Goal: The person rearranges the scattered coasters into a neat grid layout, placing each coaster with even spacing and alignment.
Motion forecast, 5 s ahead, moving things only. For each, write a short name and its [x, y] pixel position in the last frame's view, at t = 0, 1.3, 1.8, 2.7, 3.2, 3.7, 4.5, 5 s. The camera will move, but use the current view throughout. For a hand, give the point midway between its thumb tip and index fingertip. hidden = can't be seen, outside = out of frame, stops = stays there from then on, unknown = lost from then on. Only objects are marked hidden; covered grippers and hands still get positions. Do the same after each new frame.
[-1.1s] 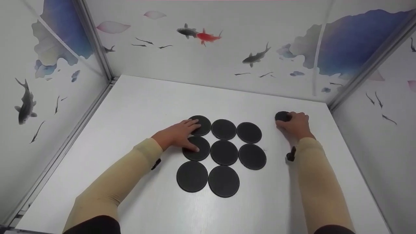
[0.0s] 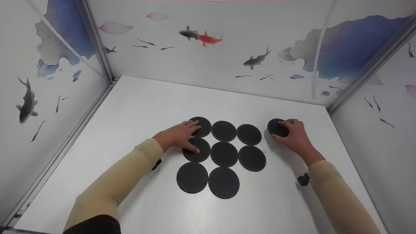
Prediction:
black round coaster: [278, 128] [261, 159] [257, 169] [254, 182] [255, 185] stops
right hand: [278, 130] [260, 162] [257, 172] [253, 186] [253, 189] stops

